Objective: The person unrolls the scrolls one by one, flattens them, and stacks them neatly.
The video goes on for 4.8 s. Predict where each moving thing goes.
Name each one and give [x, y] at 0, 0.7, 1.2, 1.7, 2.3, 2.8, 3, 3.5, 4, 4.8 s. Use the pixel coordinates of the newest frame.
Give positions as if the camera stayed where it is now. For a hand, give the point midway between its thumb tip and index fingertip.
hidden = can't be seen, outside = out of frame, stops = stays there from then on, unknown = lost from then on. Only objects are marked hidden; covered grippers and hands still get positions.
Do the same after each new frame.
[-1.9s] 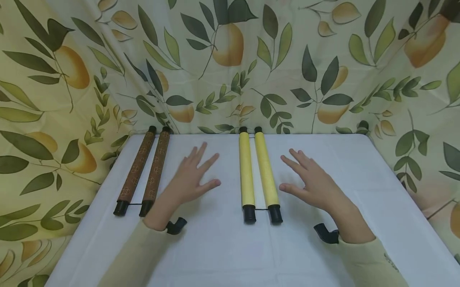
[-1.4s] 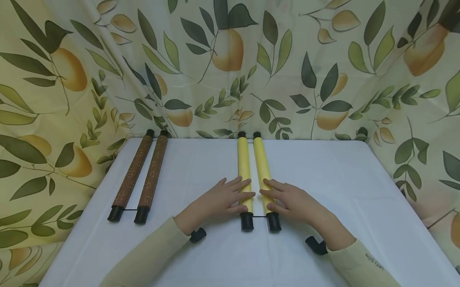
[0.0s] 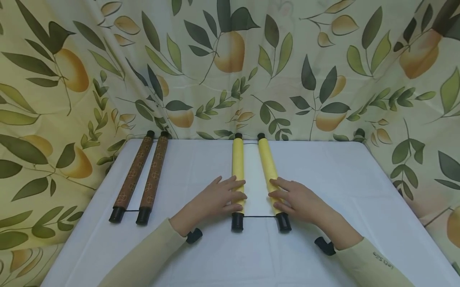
left hand: [252, 203] [247, 202] [247, 201] [244, 201] [240, 202] [236, 201] [236, 201] [232, 200] [230, 199] [227, 197]
right hand: [280, 201] [282, 200] [286, 199] [290, 198] [294, 197] [295, 197] [296, 197] [300, 198] [306, 198] [312, 198]

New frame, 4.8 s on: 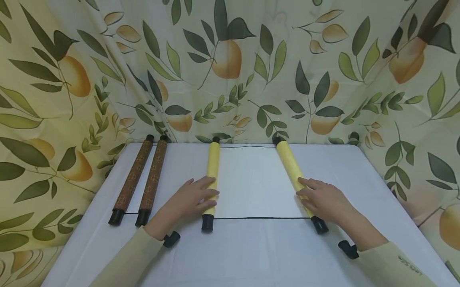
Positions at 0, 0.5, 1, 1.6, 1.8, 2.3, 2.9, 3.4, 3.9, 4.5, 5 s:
left hand: [225, 198] [222, 198] [220, 197] [216, 197] [215, 198] [213, 196] [209, 196] [206, 197] [201, 196] [197, 195] [195, 195]
right hand: [308, 199] [310, 197] [312, 197] [314, 197] [314, 197] [317, 194] [319, 195] [322, 195] [324, 196] [327, 195] [330, 195]

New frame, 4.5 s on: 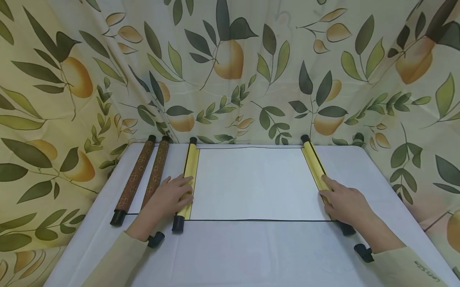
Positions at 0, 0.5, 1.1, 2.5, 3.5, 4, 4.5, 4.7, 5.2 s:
brown patterned scroll: [146, 177] [146, 177] [146, 177] [146, 177] [154, 182] [179, 169] [205, 167] [217, 168] [233, 169]
left hand: [199, 196] [196, 196] [195, 196] [135, 185] [159, 184] [186, 179] [209, 179] [219, 179] [237, 182]
right hand: [330, 197] [333, 198] [337, 197] [176, 185] [166, 180] [188, 178] [216, 173] [227, 170] [243, 173]

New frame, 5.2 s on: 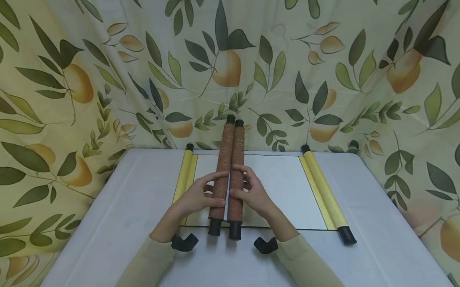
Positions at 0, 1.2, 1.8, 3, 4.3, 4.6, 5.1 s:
brown patterned scroll: [230, 174] [235, 178] [237, 178] stops
left hand: [234, 186] [240, 180] [240, 179] [238, 179] [235, 176] stops
right hand: [241, 178] [248, 177] [250, 176] [253, 175] [258, 174] stops

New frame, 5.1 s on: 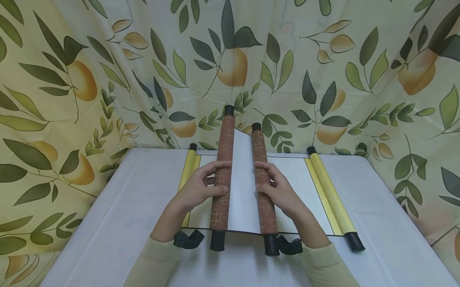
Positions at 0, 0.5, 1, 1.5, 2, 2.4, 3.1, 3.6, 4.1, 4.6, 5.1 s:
left hand: [237, 177] [236, 176] [235, 176] [234, 174] [233, 173] [231, 173] [228, 172] [227, 170] [225, 170] stops

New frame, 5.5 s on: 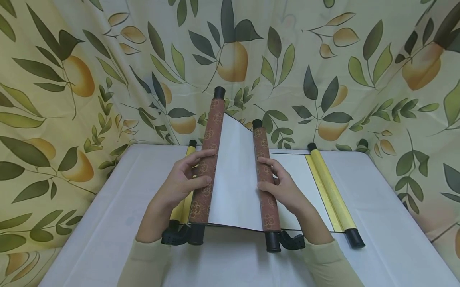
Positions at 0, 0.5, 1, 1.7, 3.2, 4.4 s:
brown patterned scroll: [236, 172] [237, 172] [236, 172] [234, 172] [231, 170] [226, 169]
left hand: [221, 166] [220, 166] [219, 166] [216, 165] [208, 162] [198, 159]

